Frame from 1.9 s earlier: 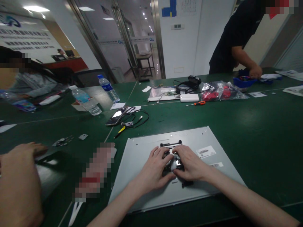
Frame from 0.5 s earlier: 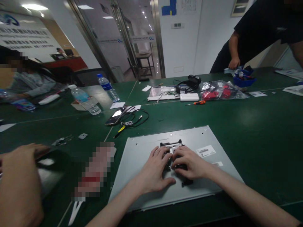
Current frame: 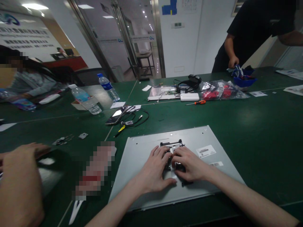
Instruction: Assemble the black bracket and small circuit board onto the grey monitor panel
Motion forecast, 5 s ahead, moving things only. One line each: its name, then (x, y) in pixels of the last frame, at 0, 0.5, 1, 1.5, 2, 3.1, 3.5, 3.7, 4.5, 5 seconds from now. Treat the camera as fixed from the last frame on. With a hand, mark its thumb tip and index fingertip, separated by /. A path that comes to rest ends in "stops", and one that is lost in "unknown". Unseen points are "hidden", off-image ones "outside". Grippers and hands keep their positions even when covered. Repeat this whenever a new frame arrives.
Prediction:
left hand: (176, 184)/(177, 157) (172, 175)/(178, 160) (174, 185)/(179, 158) (176, 183)/(177, 159) (175, 184)/(177, 159) (175, 175)/(179, 159) (175, 178)/(180, 160) stops
right hand: (178, 172)/(173, 167) (177, 174)/(173, 167) (177, 174)/(173, 166) (175, 171)/(171, 162) (175, 167)/(169, 159) (175, 170)/(171, 161) (176, 170)/(171, 161) (176, 171)/(171, 161) (175, 171)/(169, 160) (175, 157)/(169, 156)

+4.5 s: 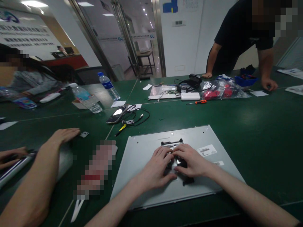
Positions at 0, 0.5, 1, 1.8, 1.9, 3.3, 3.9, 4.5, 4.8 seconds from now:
right hand: (176, 170)/(170, 158) (176, 156)/(170, 155) (177, 159)/(174, 158) (175, 169)/(174, 165) stops

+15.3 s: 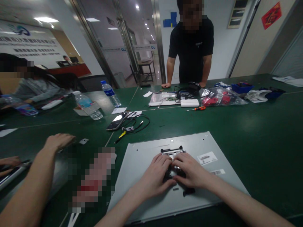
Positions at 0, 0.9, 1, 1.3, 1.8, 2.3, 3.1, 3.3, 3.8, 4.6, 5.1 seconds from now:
left hand: (176, 182)/(178, 168) (176, 184)/(178, 166) (176, 184)/(177, 167) (177, 184)/(176, 167) (177, 182)/(177, 164) (176, 183)/(180, 164) (175, 183)/(179, 163) (176, 183)/(179, 164) (176, 181)/(180, 166) (177, 188)/(180, 165) (177, 190)/(180, 163)
right hand: (176, 179)/(172, 169) (174, 174)/(172, 168) (175, 174)/(173, 169) (175, 174)/(173, 169) (176, 178)/(171, 167) (177, 179)/(170, 166) (177, 176)/(175, 166) (177, 177)/(174, 166) (177, 178)/(173, 166) (178, 182)/(172, 164) (178, 182)/(171, 162)

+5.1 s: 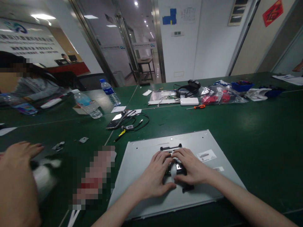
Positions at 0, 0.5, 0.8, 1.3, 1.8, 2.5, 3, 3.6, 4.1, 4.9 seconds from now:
grey monitor panel: (173, 172) (173, 172) (173, 172) (173, 172) (173, 172) (173, 172) (175, 171) (185, 170) (229, 163) (285, 155)
black bracket with small circuit board: (174, 166) (174, 166) (174, 166) (174, 165) (174, 165) (177, 164) (179, 165) (187, 165) (232, 158) (293, 147)
left hand: (176, 187)/(179, 161) (176, 185)/(180, 161) (175, 179)/(179, 161) (174, 178)/(178, 162) (175, 179)/(179, 161) (173, 176)/(176, 161) (152, 169)/(155, 160) (149, 185)/(147, 168) (196, 188)/(190, 163) (172, 205)/(177, 183)
right hand: (177, 179)/(170, 160) (177, 174)/(172, 160) (177, 172)/(174, 163) (177, 173)/(174, 162) (177, 175)/(171, 158) (208, 187)/(200, 168) (207, 191)/(203, 168) (215, 185)/(211, 167) (204, 177)/(198, 163) (252, 155)/(246, 149)

